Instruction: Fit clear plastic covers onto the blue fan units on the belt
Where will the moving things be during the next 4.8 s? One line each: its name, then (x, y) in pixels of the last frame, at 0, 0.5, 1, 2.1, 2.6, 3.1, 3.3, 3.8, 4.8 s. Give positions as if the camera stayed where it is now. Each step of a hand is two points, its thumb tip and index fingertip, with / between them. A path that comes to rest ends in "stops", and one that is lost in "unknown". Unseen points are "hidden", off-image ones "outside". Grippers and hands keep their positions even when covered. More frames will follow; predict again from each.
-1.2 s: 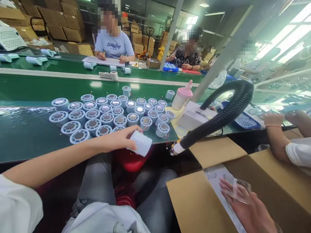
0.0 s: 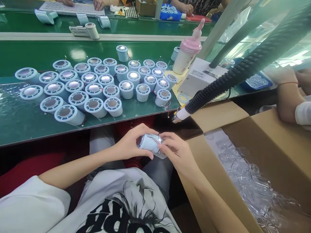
light blue fan unit: (151, 144) (152, 145) (152, 151) (152, 154) (165, 130) (164, 131) (159, 143) (156, 150) (133, 83)
clear plastic cover: (155, 146) (156, 146) (156, 152) (157, 155) (167, 132) (167, 133) (162, 145) (160, 152) (134, 84)
left hand: (155, 159)/(157, 135) (152, 156)/(158, 135) (150, 165)/(160, 136) (146, 170)/(160, 140) (165, 134)/(168, 118) (162, 139)/(166, 122) (154, 157)/(166, 131) (154, 163)/(163, 137) unknown
right hand: (160, 145)/(159, 152) (160, 153)/(159, 146) (158, 166)/(162, 146) (165, 144)/(160, 147) (173, 126)/(163, 130) (173, 126)/(162, 131) (169, 134)/(160, 150) (168, 157)/(168, 143) (228, 145)/(230, 144)

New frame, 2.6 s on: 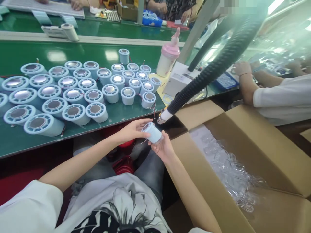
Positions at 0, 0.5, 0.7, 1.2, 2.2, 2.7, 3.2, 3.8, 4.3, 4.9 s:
light blue fan unit: (152, 133) (152, 133) (146, 146) (143, 154) (115, 88) (102, 57) stops
clear plastic cover: (154, 135) (154, 135) (150, 148) (147, 155) (117, 90) (103, 60) stops
light blue fan unit: (97, 112) (97, 112) (97, 112) (97, 112) (97, 112) (97, 112) (115, 122) (133, 157) (141, 151) (142, 153)
clear plastic cover: hidden hidden hidden hidden hidden hidden (188, 143) (150, 145) (145, 152) (146, 154)
left hand: (152, 136)/(155, 120) (149, 142)/(153, 124) (142, 161)/(152, 134) (141, 168)/(149, 140) unknown
right hand: (160, 128)/(151, 132) (160, 127)/(150, 134) (156, 136)/(148, 153) (155, 159)/(154, 146) (210, 140)/(211, 139) unknown

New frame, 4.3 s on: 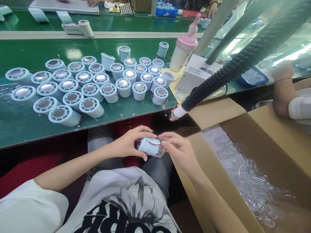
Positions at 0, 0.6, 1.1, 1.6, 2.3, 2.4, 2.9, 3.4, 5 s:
light blue fan unit: (150, 146) (151, 148) (152, 149) (153, 151) (155, 147) (157, 141) (165, 126) (156, 144) (106, 13)
clear plastic cover: (154, 148) (156, 149) (157, 150) (158, 152) (159, 148) (160, 142) (167, 129) (158, 147) (107, 11)
left hand: (149, 161)/(157, 138) (149, 163)/(158, 134) (147, 167)/(159, 135) (147, 167)/(160, 137) (147, 161)/(159, 131) (150, 152)/(161, 125) (160, 135)/(169, 114) (154, 154)/(161, 132) (128, 34)/(124, 30)
right hand: (162, 141)/(163, 152) (159, 162)/(159, 140) (161, 162)/(164, 139) (164, 151)/(162, 141) (165, 136)/(155, 148) (166, 132)/(155, 142) (173, 124)/(162, 128) (170, 142)/(168, 136) unknown

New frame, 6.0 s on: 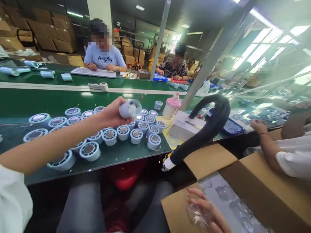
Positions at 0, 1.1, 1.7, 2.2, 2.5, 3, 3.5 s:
light blue fan unit: (129, 109) (141, 201) (142, 206) (142, 208) (142, 209) stops
clear plastic cover: (198, 210) (146, 203) (146, 208) (146, 211) (146, 212) stops
left hand: (131, 104)/(135, 112) (138, 223)/(149, 187) (136, 228)/(149, 186) outside/(149, 189) outside/(149, 190) outside/(149, 193) outside/(148, 193)
right hand: (196, 224)/(182, 204) (153, 192)/(157, 205) (148, 229)/(149, 203) (150, 225)/(151, 199) (152, 213)/(152, 198) (155, 194)/(150, 202) (154, 187)/(143, 223)

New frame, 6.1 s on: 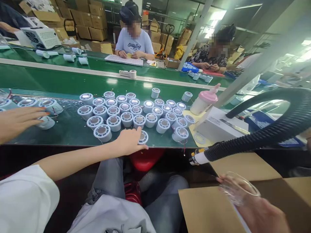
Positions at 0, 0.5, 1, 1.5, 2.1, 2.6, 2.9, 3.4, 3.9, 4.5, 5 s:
light blue fan unit: (142, 138) (158, 184) (165, 176) (169, 180) (170, 186) (188, 165) (186, 162) (175, 184) (175, 191) (173, 194) (172, 193)
clear plastic cover: (238, 188) (176, 174) (168, 179) (171, 182) (172, 188) (188, 167) (186, 164) (176, 187) (177, 194) (177, 198) (175, 197)
left hand: (147, 146)/(139, 133) (168, 171)/(164, 181) (164, 194)/(170, 169) (167, 191)/(173, 169) (162, 205)/(178, 173) (189, 167)/(189, 155) (184, 167)/(184, 152) (164, 199)/(180, 174) (162, 207)/(182, 179) (161, 209)/(183, 182) (159, 209)/(181, 183)
right hand: (242, 192)/(220, 184) (171, 181)/(168, 166) (174, 182)/(172, 191) (172, 198)/(172, 182) (176, 205)/(179, 182) (190, 175)/(192, 167) (187, 173)/(189, 164) (176, 205)/(182, 184) (186, 205)/(183, 185) (189, 187)/(178, 191) (182, 179)/(170, 205)

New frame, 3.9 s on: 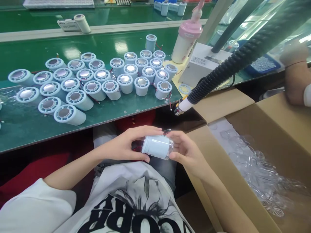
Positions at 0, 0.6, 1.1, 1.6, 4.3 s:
light blue fan unit: (156, 146) (156, 149) (156, 148) (156, 147) (119, 37)
clear plastic cover: (160, 148) (161, 150) (160, 150) (159, 148) (119, 40)
light blue fan unit: (111, 89) (111, 89) (111, 89) (111, 89) (118, 110)
left hand: (149, 163)/(164, 133) (148, 164)/(164, 136) (147, 165)/(163, 137) (152, 158)/(161, 132) (125, 115)/(117, 109)
right hand: (169, 154)/(167, 138) (171, 138)/(164, 144) (166, 133)/(157, 158) (161, 162)/(161, 143) (216, 134)/(199, 122)

